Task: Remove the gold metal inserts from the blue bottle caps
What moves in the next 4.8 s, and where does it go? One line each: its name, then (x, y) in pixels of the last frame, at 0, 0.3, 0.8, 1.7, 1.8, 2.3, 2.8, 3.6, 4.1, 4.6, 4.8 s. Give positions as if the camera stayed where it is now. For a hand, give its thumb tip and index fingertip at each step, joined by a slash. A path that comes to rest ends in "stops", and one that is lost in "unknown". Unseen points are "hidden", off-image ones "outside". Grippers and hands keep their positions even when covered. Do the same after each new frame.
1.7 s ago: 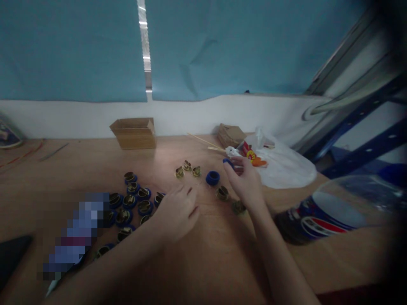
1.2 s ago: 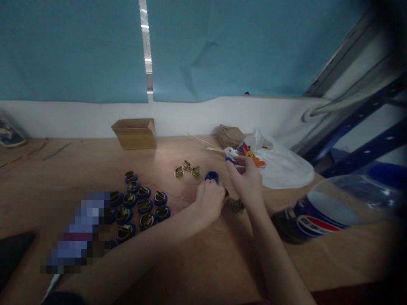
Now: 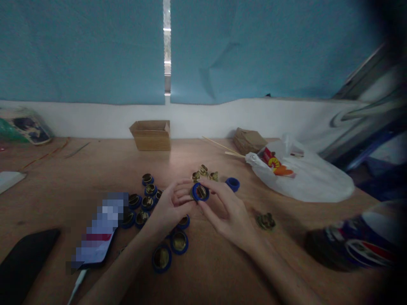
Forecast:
blue plastic ring cap: (200, 192) (198, 194) (198, 196) (196, 196) (196, 197) (200, 197) (200, 201) (200, 204) (203, 199) (199, 197) (200, 196)
gold metal insert: (201, 192) (200, 194) (198, 196) (196, 203) (196, 203) (201, 206) (200, 209) (200, 205) (203, 199) stops
left hand: (201, 203)/(193, 182) (194, 193)/(190, 181) (193, 194)/(190, 184) (190, 197)/(195, 188) (190, 198)/(198, 190) (196, 198)/(202, 195) (195, 203)/(201, 204) (195, 197)/(200, 197) (199, 200)/(202, 193) (197, 200)/(197, 192) (199, 201)/(199, 192)
right hand: (203, 202)/(199, 182) (201, 204)/(198, 183) (206, 204)/(201, 184) (206, 203)/(197, 192) (206, 205)/(198, 191) (207, 204)/(201, 202) (207, 205)/(203, 209) (205, 196)/(200, 201) (208, 192)/(204, 192) (207, 196)/(202, 191) (208, 196)/(202, 190)

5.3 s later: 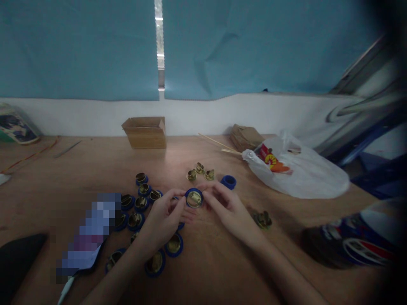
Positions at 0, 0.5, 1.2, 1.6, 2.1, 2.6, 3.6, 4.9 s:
blue plastic ring cap: (194, 197) (182, 182) (175, 189) (178, 192) (186, 197) (191, 203) (191, 204) (189, 206)
gold metal insert: (194, 198) (182, 189) (177, 194) (178, 194) (186, 197) (190, 203) (190, 204) (191, 207)
left hand: (190, 197)/(190, 197) (181, 189)/(180, 185) (182, 188)/(179, 184) (184, 192)/(182, 188) (192, 207)/(187, 189) (195, 213)/(194, 190) (197, 214)/(195, 191) (190, 211)/(194, 195)
right hand: (202, 192)/(197, 189) (195, 207)/(199, 203) (196, 208)/(201, 205) (197, 207)/(202, 205) (197, 208)/(207, 211) (203, 193)/(206, 206) (206, 189)/(208, 200) (192, 212)/(198, 220)

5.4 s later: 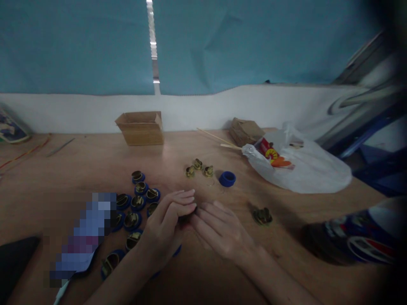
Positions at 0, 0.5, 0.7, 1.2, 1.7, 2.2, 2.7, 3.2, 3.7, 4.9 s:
blue plastic ring cap: hidden hidden hidden hidden (187, 210) (194, 212) (195, 229) (186, 232) stops
gold metal insert: hidden hidden hidden hidden (187, 210) (192, 212) (189, 222) (186, 231) stops
blue plastic ring cap: (227, 177) (227, 177) (227, 177) (227, 177) (227, 177) (227, 177) (227, 177) (231, 174) (230, 176) (185, 199)
gold metal insert: (190, 171) (190, 171) (190, 171) (190, 171) (190, 171) (190, 171) (190, 171) (190, 171) (192, 170) (188, 201)
left hand: (185, 211)/(194, 209) (184, 209)/(192, 209) (185, 210)/(192, 210) (186, 212)/(194, 210) (187, 208)/(192, 199) (198, 220)/(193, 190) (198, 234)/(206, 231) (188, 195)/(187, 189) (197, 172)/(194, 166) (187, 201)/(188, 185)
right hand: (193, 219)/(190, 223) (191, 216)/(191, 225) (191, 217)/(192, 225) (193, 219)/(190, 228) (200, 216)/(201, 207) (203, 200)/(205, 194) (235, 174)/(237, 167) (229, 174)/(231, 166) (220, 173)/(222, 165) (191, 210)/(182, 186)

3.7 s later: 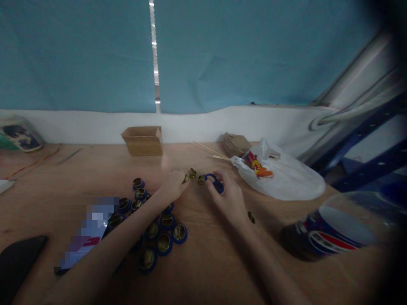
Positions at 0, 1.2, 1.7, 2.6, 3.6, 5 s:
blue plastic ring cap: (214, 182) (176, 198) (179, 200) (181, 203) (178, 200) (172, 197)
gold metal insert: (186, 178) (179, 201) (181, 203) (182, 205) (180, 201) (174, 198)
left hand: (191, 180)/(189, 175) (179, 202)/(181, 190) (178, 202)/(181, 193) (179, 201)/(184, 196) (177, 200)/(180, 193) (179, 204)/(175, 191)
right hand: (209, 181)/(212, 173) (183, 211)/(176, 190) (189, 199)/(184, 199) (188, 201)/(181, 202) (186, 203)/(180, 201) (206, 195)/(209, 189)

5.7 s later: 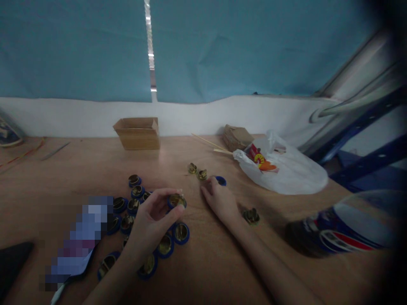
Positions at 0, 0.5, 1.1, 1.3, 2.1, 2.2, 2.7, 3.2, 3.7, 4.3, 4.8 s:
blue plastic ring cap: (177, 202) (177, 202) (177, 201) (177, 201) (176, 201) (176, 201) (175, 200) (170, 207) (165, 214) (167, 214) (179, 209)
thin metal pin: hidden hidden hidden hidden hidden hidden (192, 183) (185, 198) (184, 201) (188, 203) (188, 199)
left hand: (183, 206)/(179, 193) (183, 205)/(179, 194) (183, 206)/(178, 193) (182, 205)/(177, 194) (181, 205)/(176, 194) (181, 205)/(175, 194) (180, 203)/(175, 193) (182, 198)/(185, 212) (183, 202)/(183, 215) (183, 203)/(184, 212) (186, 219)/(182, 188)
right hand: (205, 186)/(208, 183) (205, 187)/(207, 183) (201, 187)/(200, 182) (194, 188)/(192, 180) (192, 187)/(194, 185) (193, 187)/(194, 186) (193, 182)/(191, 187) (198, 185)/(188, 194) (192, 192)/(184, 195) (189, 200)/(196, 207) (193, 190)/(195, 202)

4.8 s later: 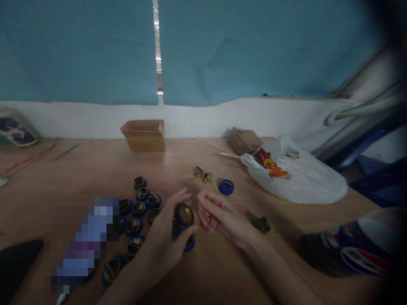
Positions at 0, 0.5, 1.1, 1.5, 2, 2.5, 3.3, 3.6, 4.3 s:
blue plastic ring cap: (184, 215) (188, 214) (188, 215) (188, 215) (185, 213) hidden hidden (186, 210) (193, 225)
gold metal insert: (185, 214) (190, 213) (190, 214) (190, 214) (186, 213) hidden hidden (188, 210) (190, 226)
left hand: (191, 225)/(187, 193) (194, 225)/(184, 194) (193, 226)/(191, 199) (191, 227)/(191, 200) (184, 216)/(195, 199) (179, 214)/(192, 212) (183, 217)/(192, 212) (187, 221)/(188, 199) (197, 233)/(198, 207)
right hand: (198, 195)/(200, 208) (197, 203)/(200, 211) (195, 207)/(197, 211) (191, 213)/(199, 214) (189, 219)/(195, 225) (187, 226)/(186, 223) (190, 222)/(187, 227) (191, 217)/(194, 207) (211, 189)/(214, 193)

